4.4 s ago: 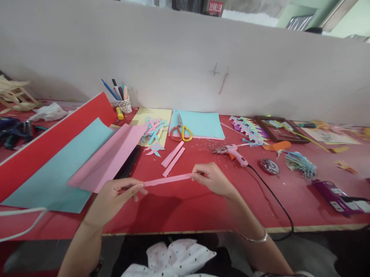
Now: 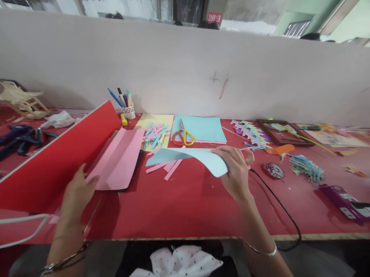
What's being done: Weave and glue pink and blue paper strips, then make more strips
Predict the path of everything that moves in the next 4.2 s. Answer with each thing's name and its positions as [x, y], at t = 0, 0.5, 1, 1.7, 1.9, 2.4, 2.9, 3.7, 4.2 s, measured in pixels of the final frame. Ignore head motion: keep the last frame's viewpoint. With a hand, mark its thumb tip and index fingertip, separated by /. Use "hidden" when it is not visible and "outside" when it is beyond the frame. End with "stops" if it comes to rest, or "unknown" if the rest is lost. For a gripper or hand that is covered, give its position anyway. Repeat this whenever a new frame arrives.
light blue paper sheet: [188, 156] [168, 159] [156, 191] [178, 190] [180, 186] [178, 190] [178, 191] [186, 192] [196, 189]
right hand: [223, 161]/[211, 154] [214, 145]/[195, 145] [195, 166]/[182, 166] [192, 211]/[192, 209] [190, 212]/[190, 211] [208, 207]/[210, 211] [230, 198]/[229, 203] [216, 175]/[209, 177] [205, 160]/[203, 163]

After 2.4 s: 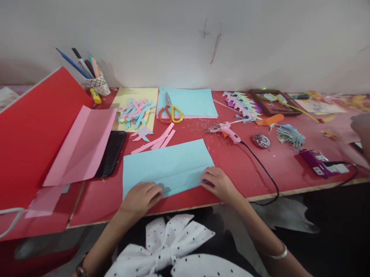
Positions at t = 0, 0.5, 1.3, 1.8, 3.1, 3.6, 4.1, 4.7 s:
light blue paper sheet: [168, 168] [168, 170] [174, 171] [185, 166] [190, 179] [180, 183] [178, 186] [168, 188]
left hand: [162, 191]/[158, 197] [150, 200]/[147, 198] [160, 205]/[158, 209] [182, 198]/[187, 172] [171, 160]/[180, 147] [162, 166]/[172, 159] [159, 155]/[150, 169] [133, 154]/[135, 161]
right hand: [199, 181]/[201, 184] [219, 170]/[219, 175] [206, 150]/[198, 154] [194, 136]/[192, 140] [200, 150]/[188, 153] [177, 154]/[176, 160] [168, 152]/[167, 159] [188, 153]/[185, 158]

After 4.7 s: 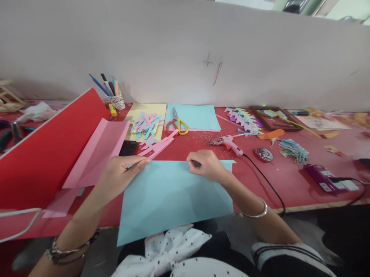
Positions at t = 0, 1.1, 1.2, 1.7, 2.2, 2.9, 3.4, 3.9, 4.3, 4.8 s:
light blue paper sheet: [175, 194] [171, 184] [170, 184] [184, 191] [194, 199] [200, 193] [201, 195] [198, 193] stops
left hand: [148, 160]/[148, 168] [139, 159]/[137, 166] [139, 159]/[139, 166] [174, 164]/[172, 167] [161, 167]/[157, 177] [167, 188]/[168, 176] [166, 189]/[162, 175] stops
right hand: [194, 163]/[191, 167] [191, 162]/[191, 160] [185, 163]/[187, 168] [183, 167]/[189, 170] [197, 171]/[208, 178] [193, 172]/[193, 166] [161, 171]/[163, 167] [160, 165]/[164, 167] [161, 165]/[164, 168] [164, 166]/[169, 168]

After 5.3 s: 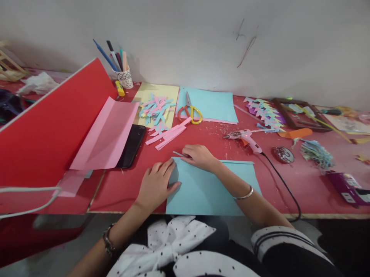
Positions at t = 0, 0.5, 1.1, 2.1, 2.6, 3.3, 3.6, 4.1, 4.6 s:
light blue paper sheet: [209, 189] [209, 188] [210, 188] [210, 187] [204, 193] [203, 194] [200, 195] [197, 195] [195, 195]
light blue paper strip: [213, 161] [212, 160] [213, 161] [213, 160] [206, 164] [203, 161] [201, 162] [198, 161] [195, 160]
left hand: [175, 181]/[174, 164] [175, 180]/[174, 164] [174, 180]/[173, 164] [174, 180]/[173, 164] [189, 188]/[192, 171] [191, 193]/[195, 175] [187, 194]/[191, 175] [183, 195]/[188, 175] [182, 195]/[186, 175]
right hand: [179, 158]/[184, 158] [183, 157]/[188, 158] [190, 157]/[196, 159] [200, 157]/[206, 161] [195, 160]/[199, 164] [196, 161]/[201, 162] [200, 162]/[204, 164] [202, 162]/[207, 165] [206, 162]/[211, 166]

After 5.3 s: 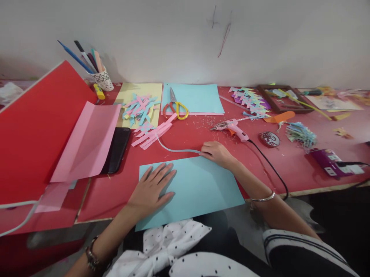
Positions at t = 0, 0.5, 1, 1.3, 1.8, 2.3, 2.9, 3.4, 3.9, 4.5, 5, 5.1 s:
light blue paper sheet: [186, 190] [185, 189] [183, 189] [180, 190] [179, 190] [178, 190] [176, 190] [176, 191] [175, 191] [177, 183] stops
light blue paper strip: [183, 151] [182, 152] [181, 152] [181, 154] [180, 154] [179, 152] [178, 149] [178, 151] [179, 151] [182, 142] [197, 151] [187, 145]
left hand: [172, 192]/[176, 172] [171, 192]/[175, 172] [169, 192]/[173, 173] [167, 193]/[170, 174] [164, 193]/[168, 174] [164, 193]/[168, 174] [161, 194]/[166, 174] [161, 194]/[166, 174] [159, 194]/[164, 174] [161, 185]/[166, 167] [193, 160]/[193, 138] [192, 155]/[192, 153]
right hand: [199, 153]/[204, 158] [200, 153]/[206, 156] [202, 153]/[208, 156] [205, 153]/[209, 156] [207, 153]/[211, 156] [204, 154]/[208, 157] [205, 153]/[210, 157] [207, 152]/[213, 156] [207, 149]/[213, 154] [212, 143]/[218, 152] [209, 150]/[213, 158] [220, 134]/[220, 146]

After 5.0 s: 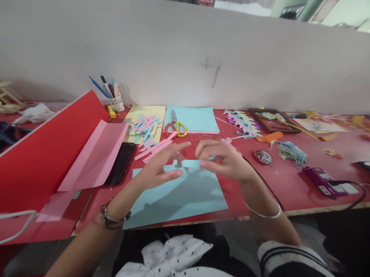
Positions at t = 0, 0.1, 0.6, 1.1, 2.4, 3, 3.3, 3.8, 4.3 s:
light blue paper strip: [190, 163] [182, 158] [193, 153] [207, 140] [177, 164] [177, 158] [178, 157] [177, 159] [177, 161]
left hand: [187, 170]/[188, 153] [186, 166]/[188, 165] [179, 157]/[178, 169] [175, 162]/[169, 168] [178, 166]/[177, 168] [173, 156]/[173, 159] [173, 156]/[176, 160] [176, 158]/[176, 167] [177, 158]/[178, 167]
right hand: [199, 162]/[203, 169] [207, 150]/[209, 159] [194, 154]/[184, 149] [195, 153]/[196, 163] [178, 166]/[177, 167] [181, 159]/[181, 164] [182, 158]/[179, 162] [180, 158]/[179, 162] [180, 158]/[176, 160]

